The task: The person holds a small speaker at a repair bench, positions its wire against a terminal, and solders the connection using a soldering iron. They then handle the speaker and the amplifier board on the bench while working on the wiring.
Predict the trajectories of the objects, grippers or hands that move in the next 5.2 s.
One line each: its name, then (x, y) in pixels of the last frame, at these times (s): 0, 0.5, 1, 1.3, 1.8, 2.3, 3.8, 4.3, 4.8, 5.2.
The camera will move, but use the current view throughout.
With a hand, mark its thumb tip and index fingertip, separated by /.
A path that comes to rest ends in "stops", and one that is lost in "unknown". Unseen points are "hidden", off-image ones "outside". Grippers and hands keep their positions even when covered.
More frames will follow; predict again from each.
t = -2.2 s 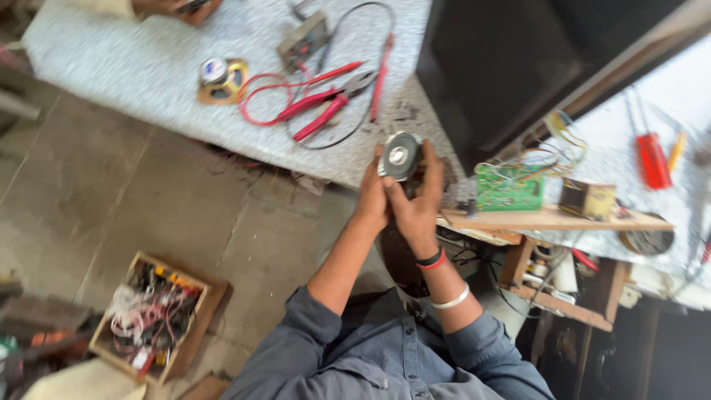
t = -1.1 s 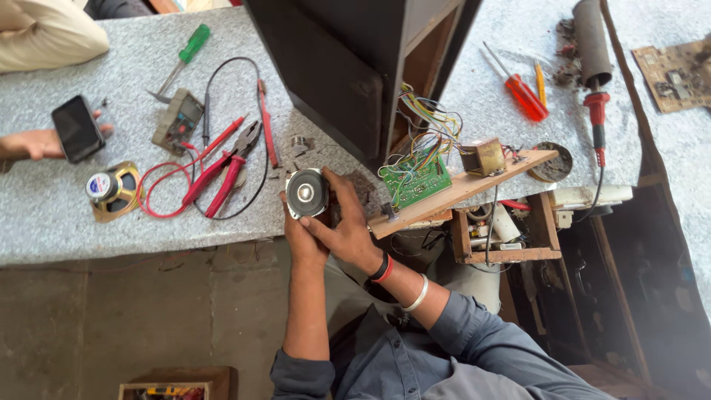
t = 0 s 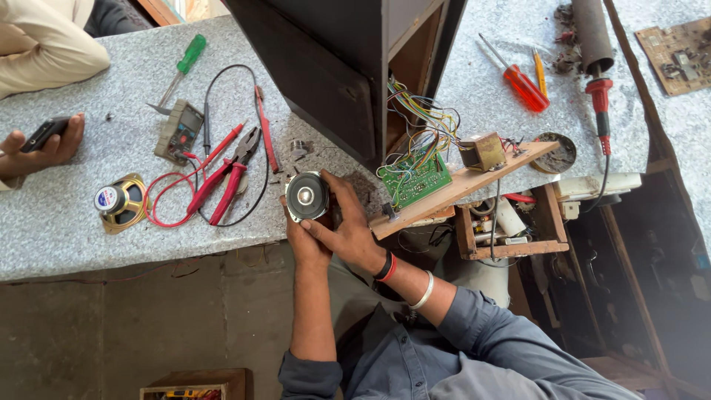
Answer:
small grey-cone speaker with silver frame: (306, 197) (307, 211) (306, 222) (302, 224) (307, 227) (298, 238) (318, 229) (324, 223) (322, 223) (319, 229)
left hand: (280, 200)/(306, 180) (280, 215)/(305, 193) (278, 223)/(305, 201) (279, 227)/(308, 214) (285, 229)/(306, 209) (293, 235)/(308, 220) (291, 235)/(323, 211) (296, 229)/(326, 201) (294, 230)/(324, 202) (292, 233)/(323, 211)
right hand: (305, 225)/(326, 170) (305, 241)/(326, 186) (305, 253)/(327, 198) (293, 311)/(325, 235) (621, 244)/(635, 225) (649, 277)/(656, 268) (538, 246)/(533, 235) (539, 238)/(536, 229) (422, 284)/(421, 273) (389, 276)/(392, 266)

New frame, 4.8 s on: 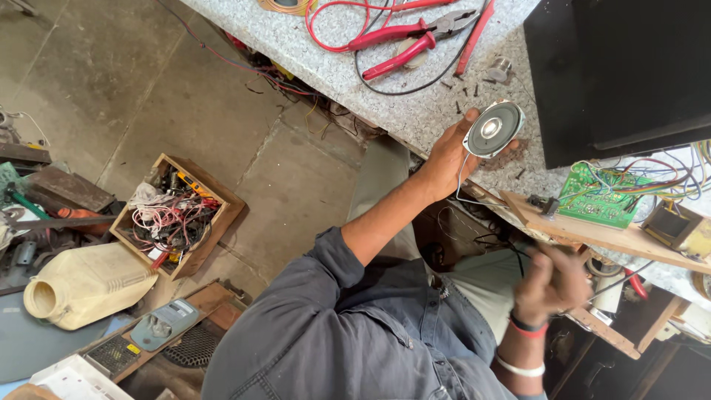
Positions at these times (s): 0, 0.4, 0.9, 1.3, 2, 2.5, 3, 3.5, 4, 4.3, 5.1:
small grey-cone speaker with silver frame: (492, 129) (488, 131) (467, 138) (466, 139) (463, 141) (462, 143) (465, 145) (462, 145) (465, 146) stops
left hand: (470, 113)/(508, 112) (468, 114)/(503, 119) (446, 122)/(481, 127) (443, 123)/(481, 122) (442, 125)/(477, 124) (440, 128)/(476, 127) (442, 130)/(478, 130) (439, 130)/(475, 129) (442, 131)/(479, 131) stops
right hand: (544, 253)/(543, 243) (511, 223)/(517, 217) (497, 245)/(501, 240) (498, 246)/(505, 239) (499, 249)/(507, 238) (500, 251)/(507, 241) stops

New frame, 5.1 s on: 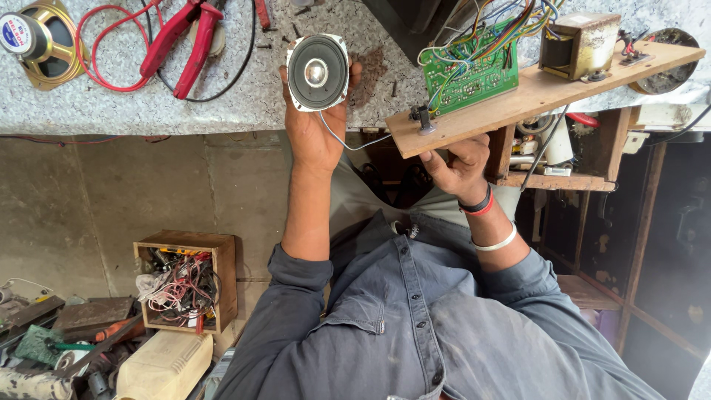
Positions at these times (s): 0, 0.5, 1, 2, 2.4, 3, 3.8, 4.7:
small grey-cone speaker with silver frame: (318, 72) (320, 70) (324, 63) (343, 37) (343, 37) (341, 39) (340, 41) (318, 64)
left hand: (284, 73)/(321, 47) (284, 71)/(321, 45) (288, 65)/(324, 39) (304, 38)/(343, 2) (305, 39)/(344, 3) (301, 41)/(342, 5) (301, 44)/(341, 10) (287, 60)/(317, 38)
right hand: (422, 151)/(424, 139) (423, 148)/(426, 137) (429, 141)/(431, 132) (439, 112)/(438, 111) (437, 112)/(437, 111) (437, 112)/(438, 111) (435, 114)/(436, 116) (422, 136)/(422, 127)

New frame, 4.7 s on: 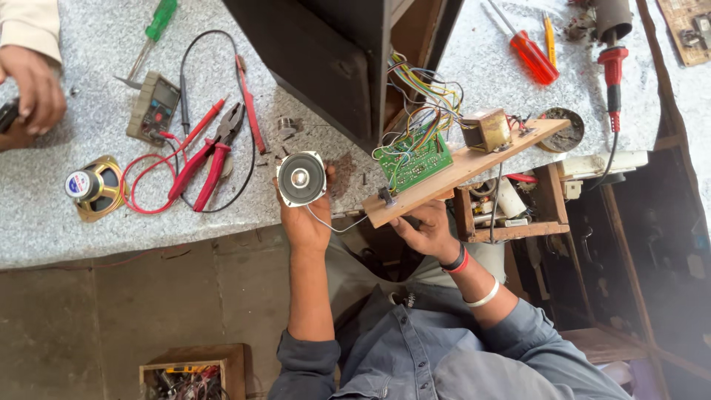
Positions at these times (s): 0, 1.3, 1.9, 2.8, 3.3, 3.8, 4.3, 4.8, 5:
small grey-cone speaker with silver frame: (301, 179) (303, 176) (307, 173) (315, 161) (315, 162) (315, 162) (314, 166) (311, 173) (311, 173)
left hand: (277, 179)/(298, 161) (277, 178)/(305, 159) (280, 176)/(307, 157) (286, 167)/(315, 143) (287, 168)/(314, 144) (286, 168)/(314, 143) (285, 172)/(313, 149) (283, 178)/(311, 156) (283, 178)/(310, 155)
right hand: (393, 219)/(392, 212) (392, 218)/(391, 210) (395, 214)/(399, 208) (396, 200)/(398, 199) (394, 202)/(395, 200) (396, 204)/(397, 201) (396, 205)/(405, 205) (396, 213)/(403, 210) (396, 214)/(402, 208)

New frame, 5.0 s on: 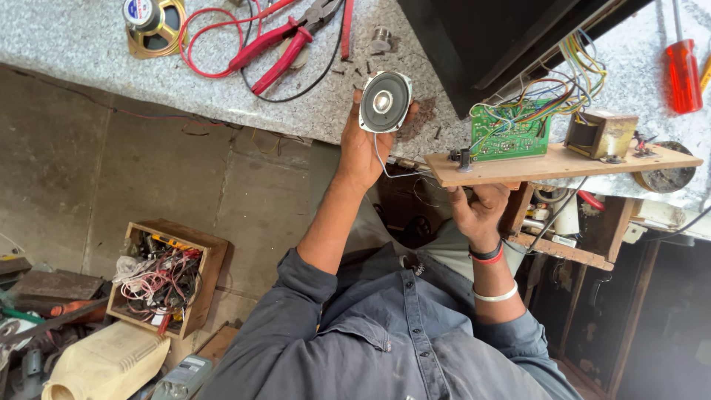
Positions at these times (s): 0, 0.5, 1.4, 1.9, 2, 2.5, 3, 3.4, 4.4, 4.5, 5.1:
small grey-cone speaker with silver frame: (384, 102) (387, 101) (387, 96) (367, 86) (405, 101) (405, 93) (410, 97) (409, 99) (414, 104) (414, 103) (396, 110)
left hand: (354, 95)/(391, 83) (356, 93)/(395, 80) (357, 86)/(397, 78) (351, 85)/(383, 74) (375, 97)/(414, 88) (377, 89)/(419, 87) (381, 91)/(420, 84) (379, 90)/(420, 82) (386, 91)/(429, 92) (387, 91)/(429, 87) (375, 99)/(409, 96)

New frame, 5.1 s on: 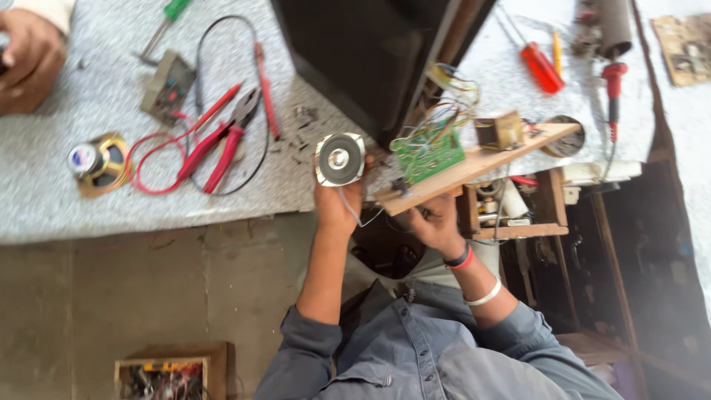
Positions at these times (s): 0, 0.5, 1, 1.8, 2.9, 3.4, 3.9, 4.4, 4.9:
small grey-cone speaker with silver frame: (339, 159) (338, 158) (339, 158) (348, 148) (350, 147) (343, 157) (344, 156) (349, 148) (351, 149)
left hand: (318, 156)/(345, 145) (314, 154)/(343, 143) (314, 154)/(345, 141) (322, 148)/(353, 136) (322, 147)/(352, 131) (317, 155)/(347, 144) (319, 153)/(349, 141) (322, 148)/(353, 133) (323, 147)/(354, 131)
right hand: (406, 208)/(401, 201) (404, 208)/(400, 203) (403, 207)/(401, 201) (410, 196)/(411, 194) (408, 193)/(413, 193) (406, 204)/(405, 199) (407, 203)/(406, 199) (409, 195)/(413, 192) (408, 195)/(413, 193)

